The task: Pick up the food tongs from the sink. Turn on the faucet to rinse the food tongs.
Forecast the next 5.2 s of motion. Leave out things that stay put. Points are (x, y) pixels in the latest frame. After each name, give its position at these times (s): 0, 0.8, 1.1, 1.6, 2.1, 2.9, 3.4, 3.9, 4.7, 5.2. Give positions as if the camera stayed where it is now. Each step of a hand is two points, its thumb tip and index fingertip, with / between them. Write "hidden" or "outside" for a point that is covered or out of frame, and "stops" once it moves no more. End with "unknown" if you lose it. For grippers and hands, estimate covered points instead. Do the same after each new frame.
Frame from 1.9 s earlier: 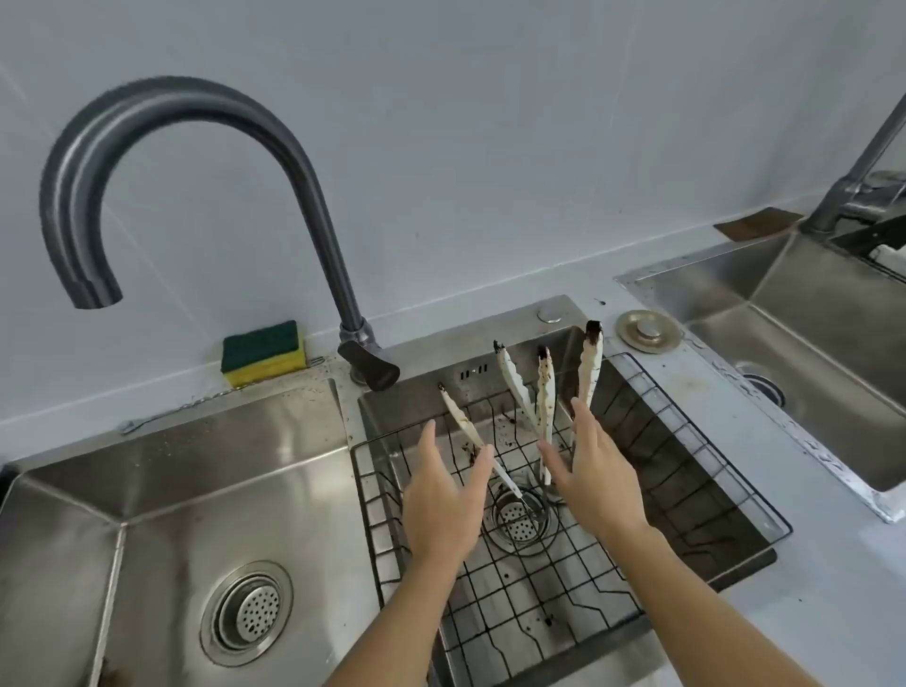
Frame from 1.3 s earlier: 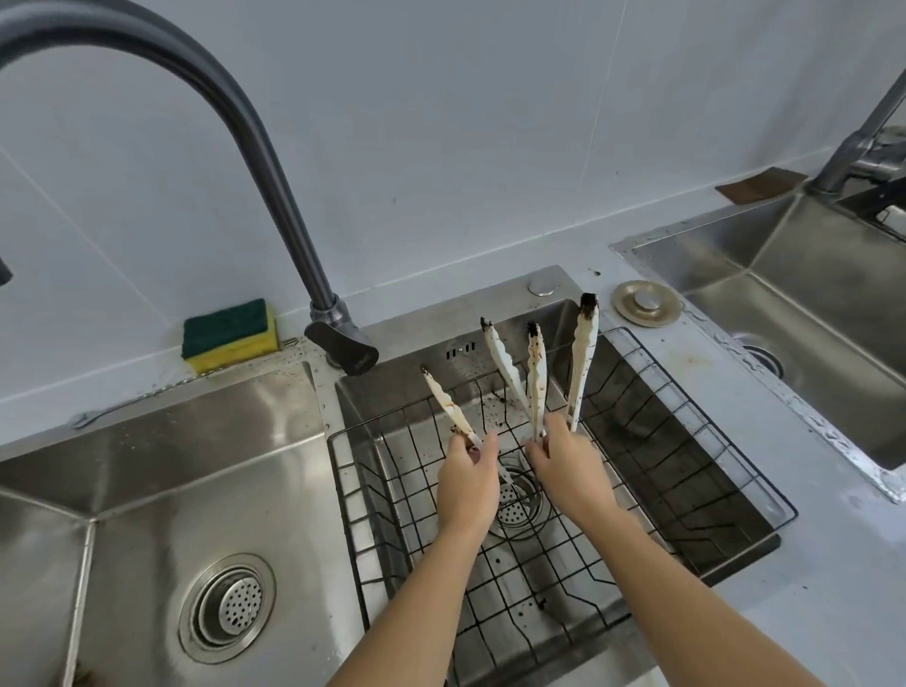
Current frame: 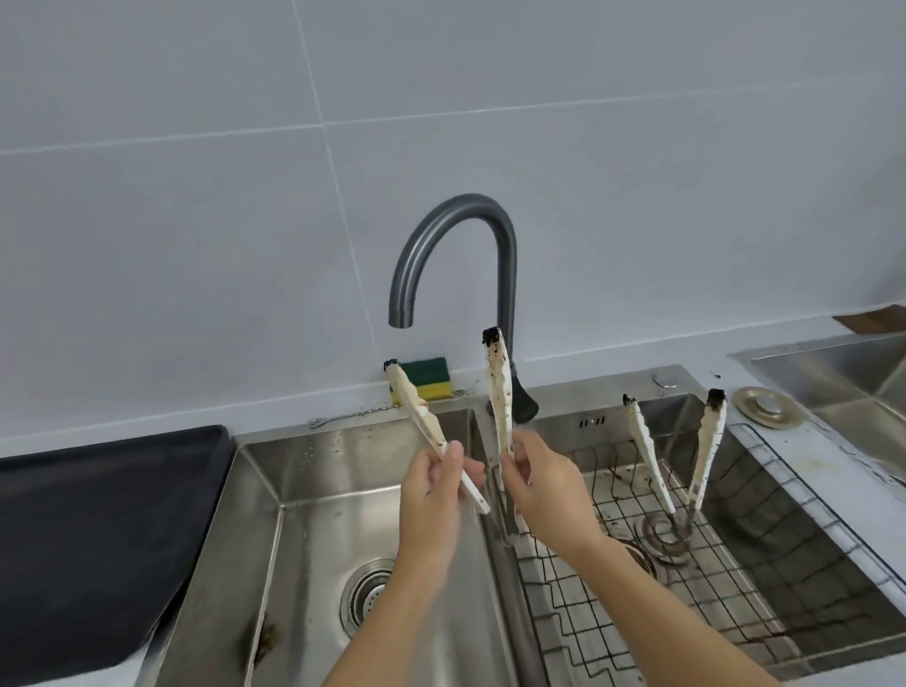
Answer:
white food tongs: (436, 438) (422, 463) (405, 447) (387, 444) (367, 468) (360, 477) (363, 474) (375, 462) (412, 438) (419, 449)
left hand: (455, 440)/(468, 456) (429, 443)/(438, 461) (413, 431)/(419, 434) (392, 425)/(399, 426) (374, 451)/(381, 454) (367, 459)/(373, 461) (368, 458)/(375, 458) (378, 444)/(387, 443) (418, 446)/(425, 419) (424, 443)/(438, 428)
right hand: (502, 451)/(502, 448) (457, 484)/(459, 483) (509, 364)/(513, 364) (504, 366)/(504, 393) (510, 380)/(504, 395) (515, 390)/(506, 397) (514, 382)/(508, 395) (539, 366)/(543, 360) (418, 428)/(411, 419) (411, 442)/(404, 442)

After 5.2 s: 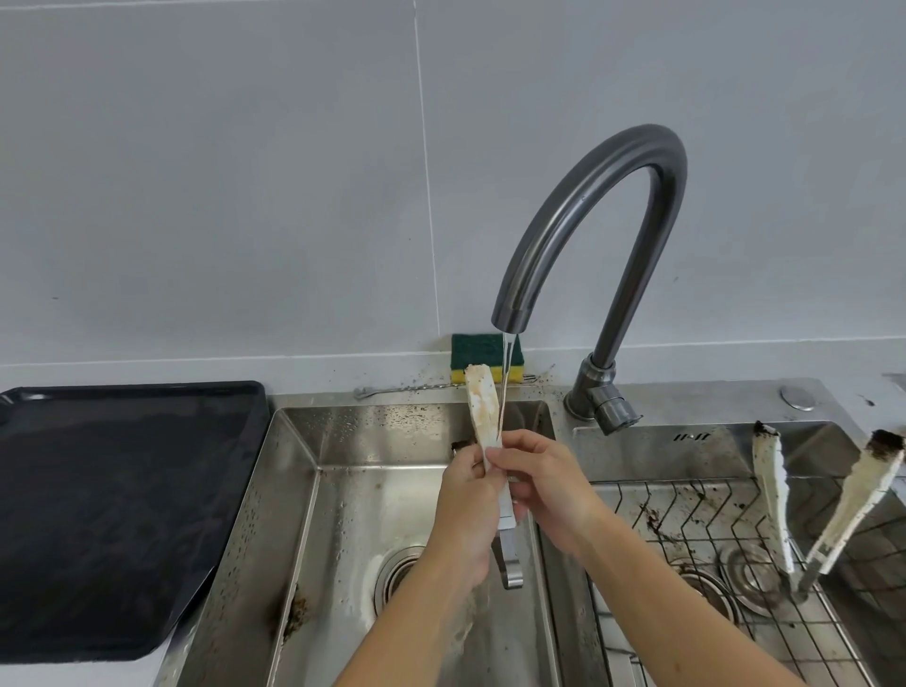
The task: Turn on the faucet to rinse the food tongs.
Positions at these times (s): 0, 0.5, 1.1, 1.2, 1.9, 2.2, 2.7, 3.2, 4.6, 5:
white food tongs: (494, 465) (496, 474) (507, 490) (506, 495) (495, 493) (493, 495) (498, 514) (501, 504) (494, 511) (497, 532)
left hand: (500, 458)/(519, 441) (503, 461)/(527, 465) (509, 495)/(525, 510) (512, 501)/(529, 519) (508, 439)/(505, 441) (522, 448)/(516, 444) (537, 474)/(514, 468) (499, 455)/(493, 426) (496, 452)/(518, 451) (520, 450)/(538, 471)
right hand: (485, 455)/(475, 451) (482, 450)/(492, 465) (471, 432)/(487, 455) (479, 418)/(500, 459) (475, 417)/(496, 455) (478, 434)/(494, 463) (477, 461)/(492, 485) (496, 438)/(496, 432) (500, 429)/(494, 427) (495, 442)/(488, 435)

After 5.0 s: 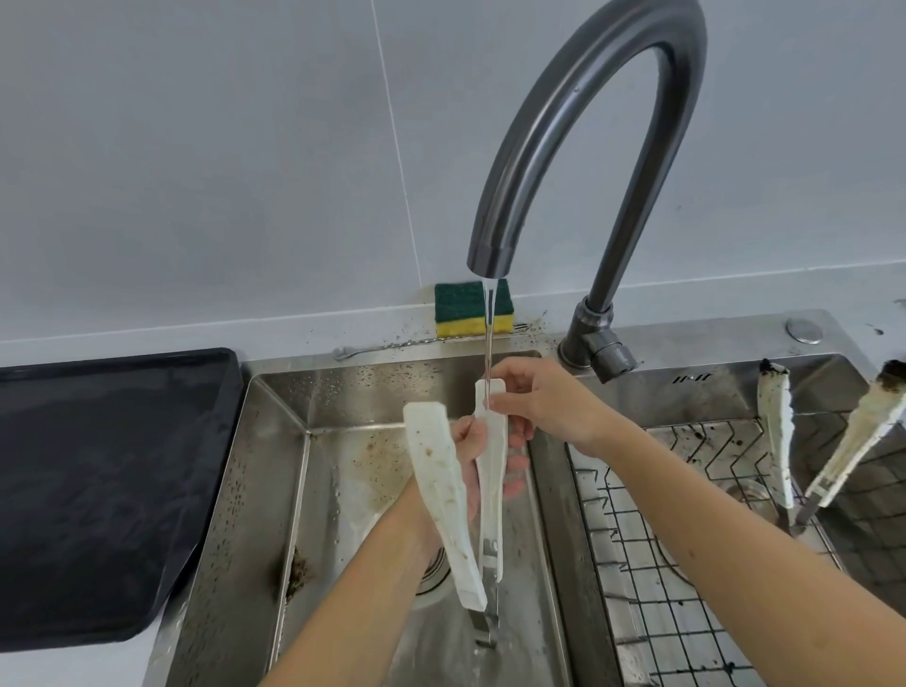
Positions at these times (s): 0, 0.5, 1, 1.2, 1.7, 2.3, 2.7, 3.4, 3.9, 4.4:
white food tongs: (490, 493) (483, 508) (482, 453) (484, 469) (474, 456) (489, 405) (475, 369) (485, 446) (472, 460) (463, 471)
left hand: (511, 408)/(531, 428) (497, 446)/(508, 449) (519, 400)/(511, 378) (512, 411)/(510, 392) (527, 455)/(507, 447) (474, 427)/(489, 410) (456, 356)/(457, 345) (482, 398)/(509, 398) (447, 396)/(484, 435) (466, 428)/(481, 437)
right hand: (485, 398)/(477, 392) (482, 403)/(482, 408) (480, 384)/(476, 383) (484, 387)/(478, 385) (497, 371)/(493, 365) (470, 387)/(460, 357) (464, 363)/(460, 344) (490, 379)/(501, 407) (486, 375)/(467, 352) (471, 391)/(456, 358)

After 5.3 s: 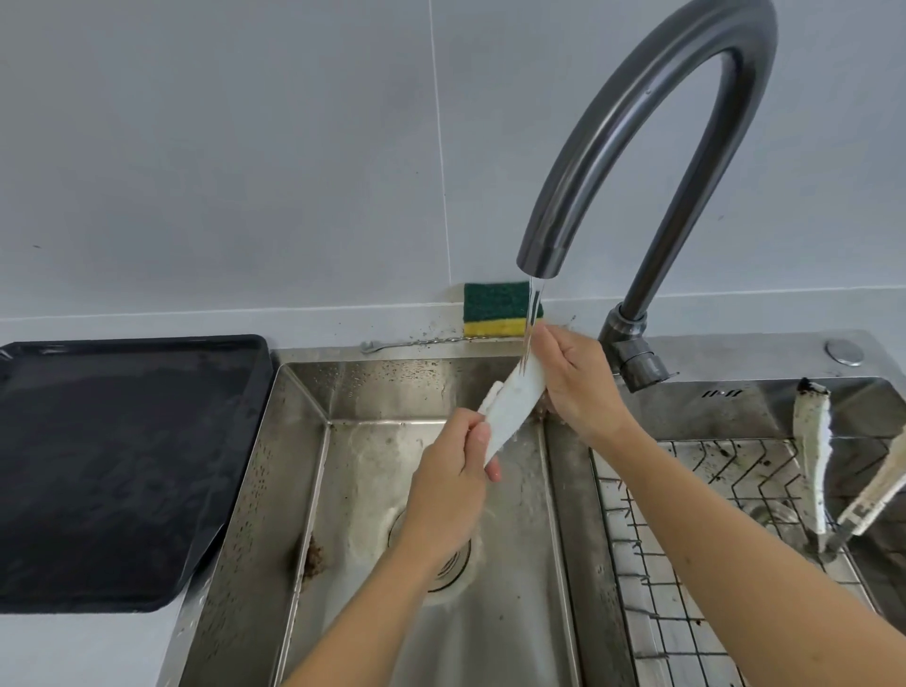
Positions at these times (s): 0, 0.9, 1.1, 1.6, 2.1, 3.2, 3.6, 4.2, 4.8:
white food tongs: (491, 432) (501, 436) (499, 433) (511, 412) (480, 474) (509, 486) (527, 546) (480, 524) (456, 555)
left hand: (483, 420)/(499, 436) (516, 432)/(541, 423) (563, 390)/(584, 405) (515, 366)/(551, 379) (502, 437)/(512, 459) (493, 447)/(486, 443) (444, 585)/(439, 503) (383, 524)/(385, 516) (423, 644)/(416, 640)
right hand: (529, 321)/(537, 368) (524, 335)/(535, 358) (537, 330)/(545, 353) (529, 310)/(530, 326) (496, 368)/(503, 380) (497, 411)/(519, 441) (525, 461)/(529, 479) (491, 502)/(493, 485) (504, 547)/(495, 548)

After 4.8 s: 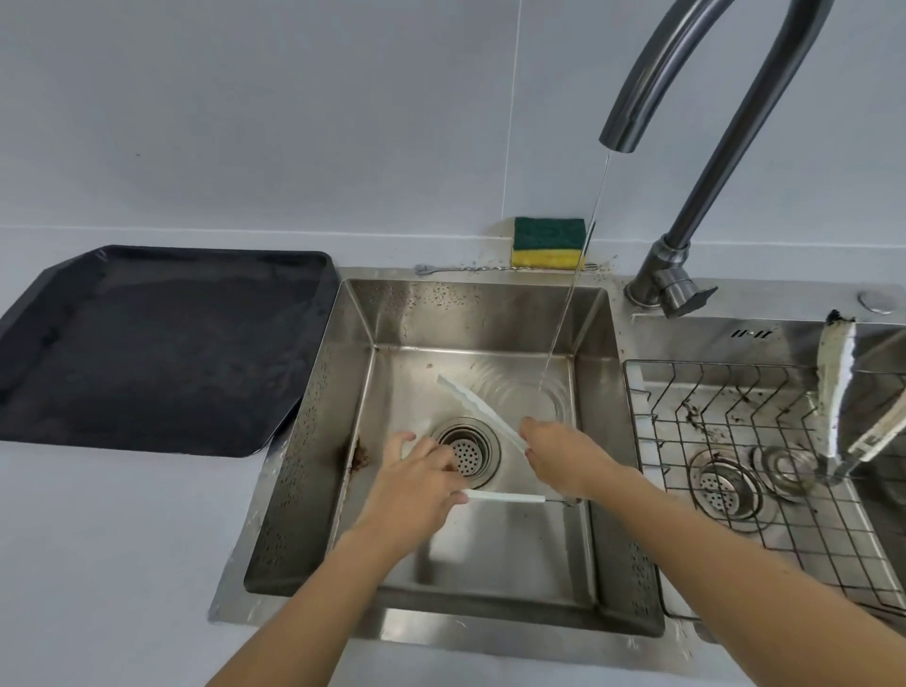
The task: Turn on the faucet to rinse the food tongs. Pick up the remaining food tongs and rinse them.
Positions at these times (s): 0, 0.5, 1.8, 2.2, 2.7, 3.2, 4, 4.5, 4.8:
white food tongs: (503, 432) (494, 490) (515, 502) stops
white food tongs: (851, 408) (851, 408) (851, 408) (851, 408) (851, 408) (848, 397) (772, 337) (609, 333) (567, 323)
left hand: (465, 511)/(458, 508) (459, 540)/(459, 533) (562, 419)/(558, 389) (806, 361)/(778, 306) (877, 403)/(805, 382) (848, 381)/(839, 391) (813, 324)/(789, 319) (634, 326)/(645, 339) (585, 311)/(590, 322)
right hand: (538, 445)/(530, 445) (526, 498)/(510, 485) (578, 403)/(578, 390) (863, 355)/(889, 320) outside (893, 403)/(903, 415) (886, 338)/(877, 335) (702, 329)/(698, 321) (654, 313)/(652, 299)

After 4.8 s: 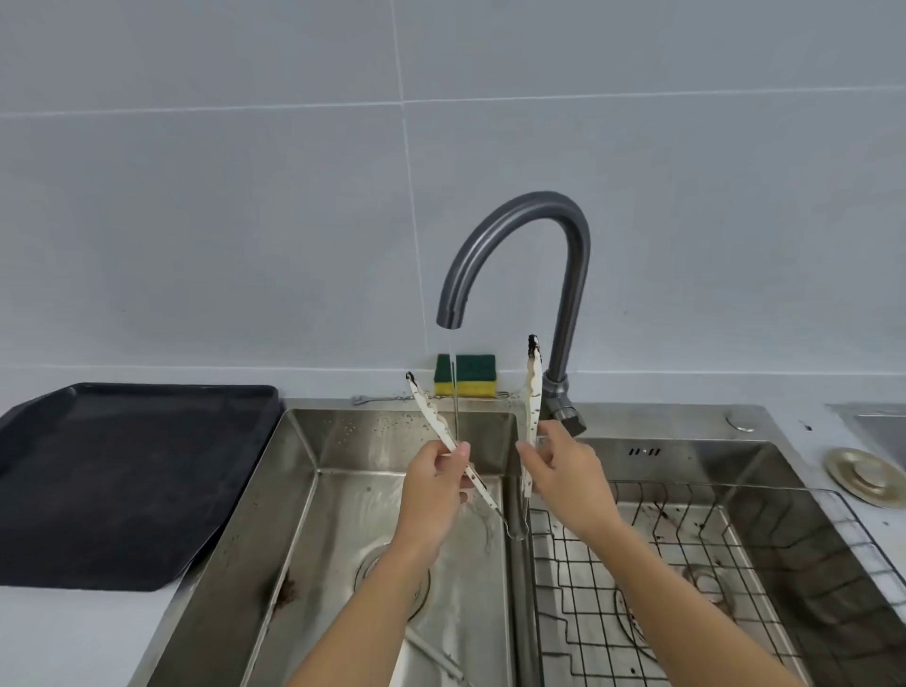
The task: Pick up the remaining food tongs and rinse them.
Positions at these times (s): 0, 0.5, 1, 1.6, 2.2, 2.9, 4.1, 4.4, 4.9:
white food tongs: (456, 448) (435, 424) (449, 415) (469, 420) (435, 412) (429, 421) (453, 463) (449, 485) (453, 493)
left hand: (462, 438)/(469, 447) (438, 413)/(445, 425) (448, 398)/(452, 413) (465, 416)/(470, 388) (440, 408)/(432, 396) (437, 424)/(428, 408) (468, 440)/(462, 457) (438, 425)/(450, 438) (446, 430)/(457, 431)
right hand: (520, 438)/(525, 426) (488, 416)/(492, 415) (486, 424)/(489, 437) (471, 436)/(449, 447) (470, 427)/(466, 444) (460, 441)/(464, 442) (439, 418)/(449, 434) (435, 437)/(438, 452) (448, 449)/(455, 452)

